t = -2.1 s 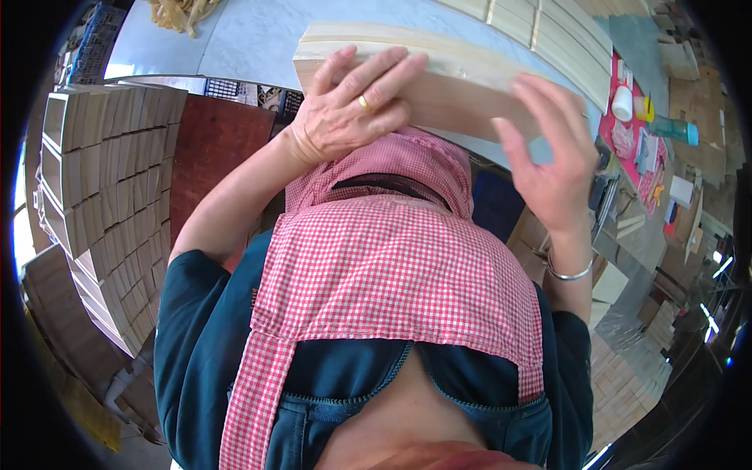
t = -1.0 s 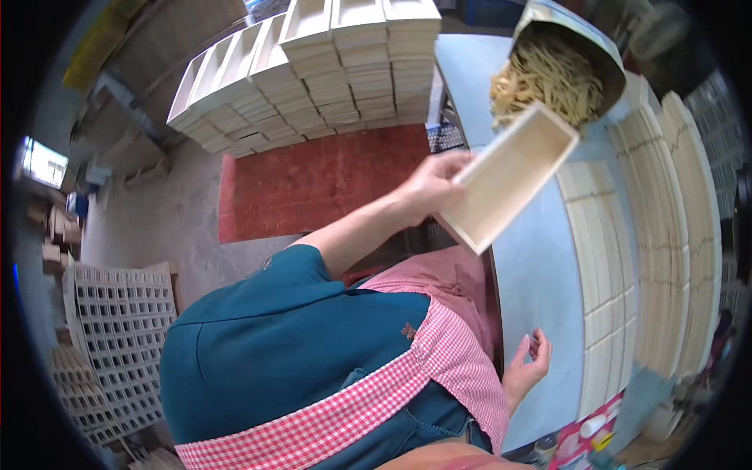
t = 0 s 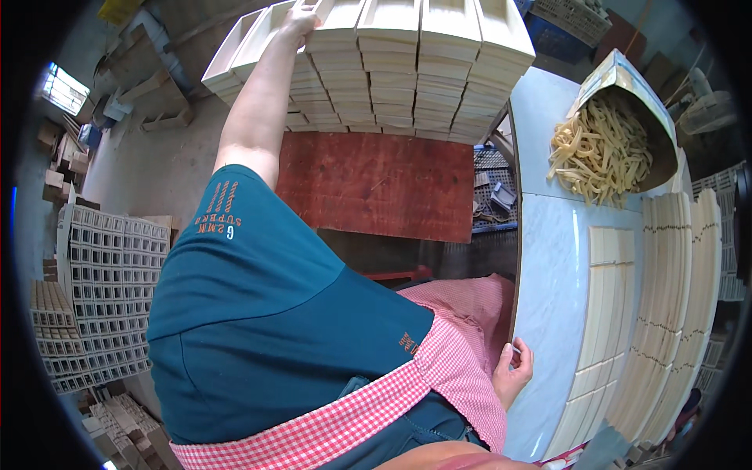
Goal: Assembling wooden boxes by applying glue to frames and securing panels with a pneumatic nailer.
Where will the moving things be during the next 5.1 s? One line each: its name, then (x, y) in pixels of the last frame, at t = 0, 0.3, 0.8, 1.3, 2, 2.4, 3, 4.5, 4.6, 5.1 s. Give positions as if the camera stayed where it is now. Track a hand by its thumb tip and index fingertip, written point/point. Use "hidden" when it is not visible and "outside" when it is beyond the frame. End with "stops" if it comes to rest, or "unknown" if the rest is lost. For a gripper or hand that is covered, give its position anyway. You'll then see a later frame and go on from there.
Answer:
open wooden box: (334, 16) (306, 2) hidden hidden hidden hidden hidden hidden hidden hidden
foldable wooden frame strip: (587, 329) (587, 329) (570, 323) (584, 343) (571, 328) (549, 346) (548, 349) (554, 357) (556, 357) (543, 353)
left hand: (318, 24)/(314, 12) (303, 6)/outside (550, 175)/(574, 163) (575, 236)/(580, 237) (563, 286)/(569, 287) (570, 307)/(571, 301) (579, 314)/(574, 303) (530, 315)/(572, 300) (530, 316)/(573, 302) (511, 314)/(550, 314)
right hand: (509, 349)/(516, 341) (530, 365)/(544, 360) (540, 426)/(558, 420) (551, 446)/(556, 445) (560, 401)/(569, 389) (528, 367)/(534, 373) (531, 364)/(538, 371) (532, 331)/(544, 312) (531, 332)/(543, 313) (586, 244)/(594, 228)

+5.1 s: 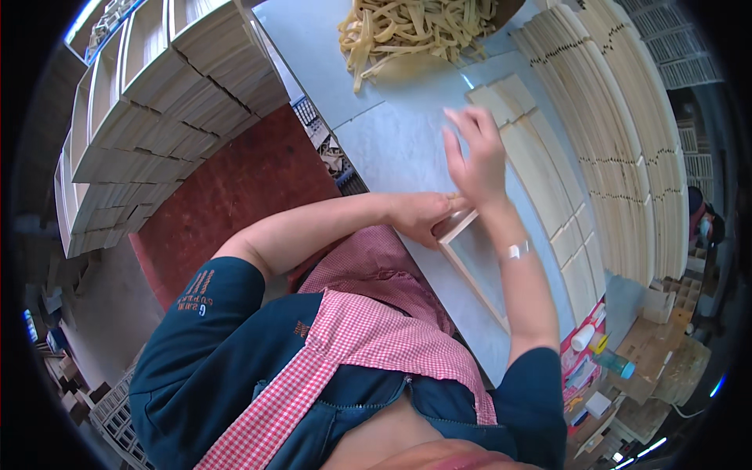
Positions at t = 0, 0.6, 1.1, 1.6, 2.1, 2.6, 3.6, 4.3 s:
tan rubber band: hidden (458, 17) (510, 196) (479, 201) (472, 261) (488, 280) (467, 272) (467, 271)
left hand: (422, 245)/(467, 219) (437, 243)/(482, 205) (432, 235)/(476, 192) (431, 238)/(474, 192) (432, 227)/(481, 186) (416, 220)/(465, 181) (431, 217)/(459, 187) (434, 205)/(439, 205)
right hand: (449, 137)/(446, 114) (467, 18)/(470, 25) (514, 193)/(513, 199) (477, 224)/(479, 227) (456, 303)/(461, 295) (507, 333)/(528, 317) (510, 319)/(529, 303) (506, 317)/(524, 303)

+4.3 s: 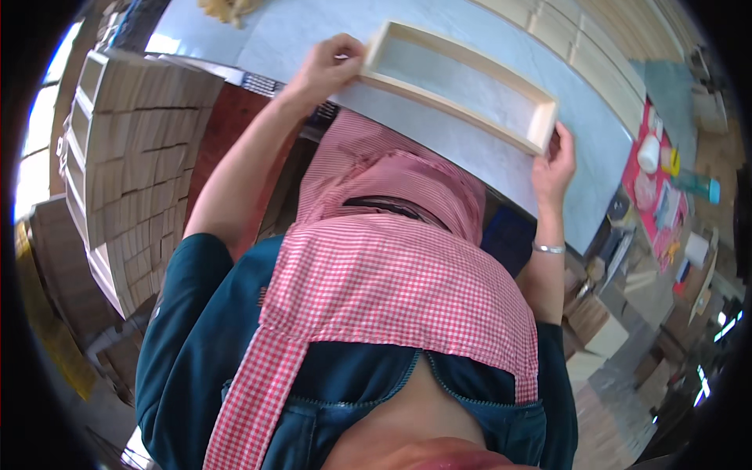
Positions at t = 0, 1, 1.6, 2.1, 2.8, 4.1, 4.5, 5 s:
foldable wooden frame strip: (458, 86) (480, 73) (473, 78) (473, 82) (479, 83) (473, 73) stops
tan rubber band: (449, 108) (489, 48) (464, 107) hidden hidden hidden hidden hidden
white glue bottle with red nozzle: (649, 152) (649, 152) (649, 152) (649, 152) (655, 156) (463, 81) (471, 46) (505, 56)
left hand: (360, 61)/(367, 58) outside/(374, 0) (382, 36)/(388, 32) (366, 68)/(373, 47) (447, 108)/(462, 90) (425, 152)/(437, 136) (425, 149)/(433, 134) (422, 147)/(431, 133)
right hand: (540, 149)/(549, 121) (594, 114)/(575, 114) (566, 119)/(553, 117) (552, 140)/(544, 127) (648, 141)/(656, 160) (465, 90)/(496, 68) (468, 53)/(503, 39) (502, 58)/(535, 54)

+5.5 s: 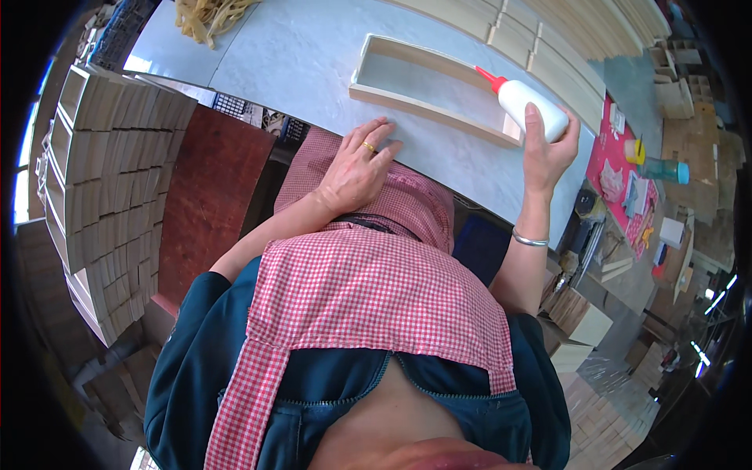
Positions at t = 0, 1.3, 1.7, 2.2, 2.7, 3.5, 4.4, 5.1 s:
white glue bottle with red nozzle: (529, 107) (551, 180) (430, 115) (471, 133) (533, 171) (591, 178) hidden (613, 149)
left hand: (388, 161)/(397, 146) (383, 159)/(394, 142) (388, 163)/(399, 143) (386, 160)/(399, 143) (383, 159)/(398, 141) (376, 160)/(393, 144) (352, 160)/(377, 137) (390, 145)/(416, 122)
right hand: (529, 108)/(552, 108) (556, 182)/(572, 178) (436, 118)/(465, 104) (473, 137)/(503, 125) (537, 173)/(555, 171) (592, 185)/(603, 193) (615, 252)/(620, 263) (606, 316)/(594, 321)

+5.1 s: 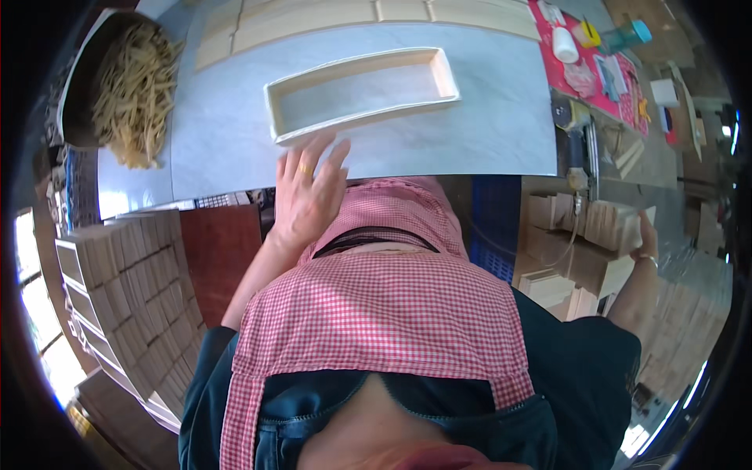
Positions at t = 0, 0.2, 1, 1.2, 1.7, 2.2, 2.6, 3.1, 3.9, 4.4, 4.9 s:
thin wooden panel: (635, 233) (659, 194) (325, 97) (327, 95) (326, 98) (329, 93) (357, 91) (353, 93) (353, 96) (349, 96) (357, 94)
left hand: (339, 170)/(346, 139) (340, 122)/(346, 81) (282, 152)/(267, 143) (283, 146)/(271, 139) (278, 146)/(271, 141) (275, 148)/(271, 144) (270, 149)/(263, 146) (265, 154)/(256, 151) (408, 115)/(394, 90) (405, 114)/(393, 91) (423, 104)/(406, 78)
right hand: (643, 209)/(634, 219) (656, 189)/(657, 198) (411, 97)/(356, 47) (407, 96)/(356, 47) (387, 97)/(348, 51) (387, 108)/(349, 57) (467, 102)/(468, 96) (457, 106)/(460, 109) (429, 63)/(432, 61) (430, 65)/(432, 61) (568, 140)/(587, 135)

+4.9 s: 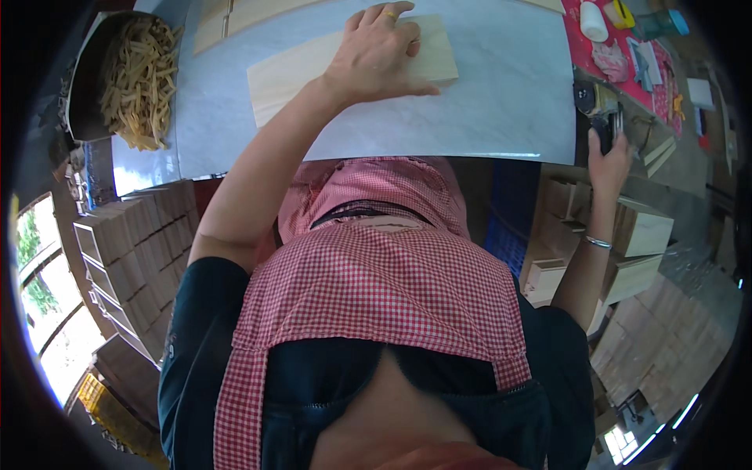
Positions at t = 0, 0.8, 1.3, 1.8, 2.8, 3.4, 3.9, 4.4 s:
yellow pneumatic nailer: (599, 115) (599, 115) (599, 115) (599, 115) (543, 93) (533, 61) (529, 48) (511, 13)
left hand: (424, 78)/(405, 51) (441, 78)/(416, 52) (434, 80)/(407, 56) (442, 77)/(416, 52) (442, 84)/(431, 42) (445, 78)/(436, 36) (439, 58)/(425, 25) (440, 68)/(430, 32)
right hand: (592, 128)/(614, 125) (473, 88)/(474, 79) (464, 82)/(465, 79) (556, 97)/(574, 87) (524, 121)/(536, 128) (510, 90)/(523, 101) (509, 68)/(529, 91) (491, 34)/(516, 61)

